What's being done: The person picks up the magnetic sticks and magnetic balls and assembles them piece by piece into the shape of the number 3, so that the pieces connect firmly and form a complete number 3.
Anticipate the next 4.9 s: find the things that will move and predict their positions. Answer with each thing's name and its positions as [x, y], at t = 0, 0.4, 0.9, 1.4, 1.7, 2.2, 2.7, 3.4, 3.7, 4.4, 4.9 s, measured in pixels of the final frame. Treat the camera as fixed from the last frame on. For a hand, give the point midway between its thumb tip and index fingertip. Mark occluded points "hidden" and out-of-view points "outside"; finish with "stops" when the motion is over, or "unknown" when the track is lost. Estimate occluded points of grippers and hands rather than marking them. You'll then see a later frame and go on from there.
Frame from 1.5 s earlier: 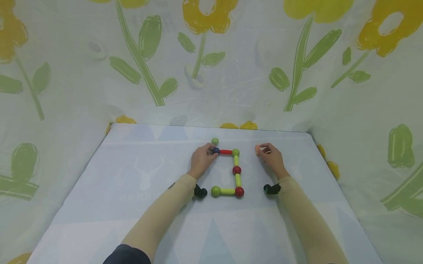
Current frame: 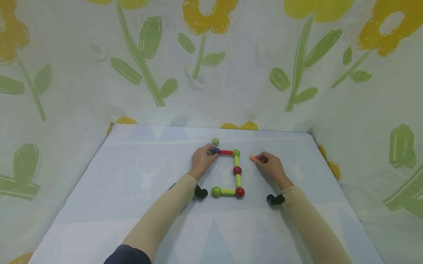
orange magnetic stick: [254, 159] [253, 164] [253, 169] [252, 170] [252, 169] [252, 168] [246, 164] [229, 165] [226, 166] [226, 170] [226, 170]
right hand: [254, 160] [255, 166] [254, 170] [254, 171] [255, 171] [253, 169] [246, 166] [229, 166] [226, 168] [226, 171] [226, 171]

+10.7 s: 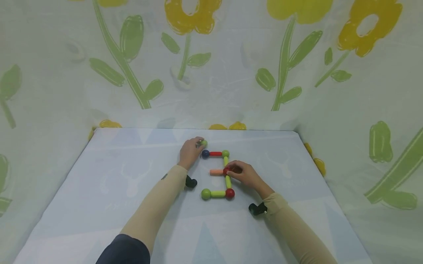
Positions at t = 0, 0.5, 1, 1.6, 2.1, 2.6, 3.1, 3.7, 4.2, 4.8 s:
light green magnetic ball: [204, 143] [202, 145] [199, 147] [196, 150] [196, 154] [197, 158] [198, 163] [201, 168] [204, 171] [206, 171]
left hand: [203, 143] [201, 144] [198, 146] [195, 150] [194, 154] [195, 159] [197, 163] [199, 168] [202, 171] [204, 172]

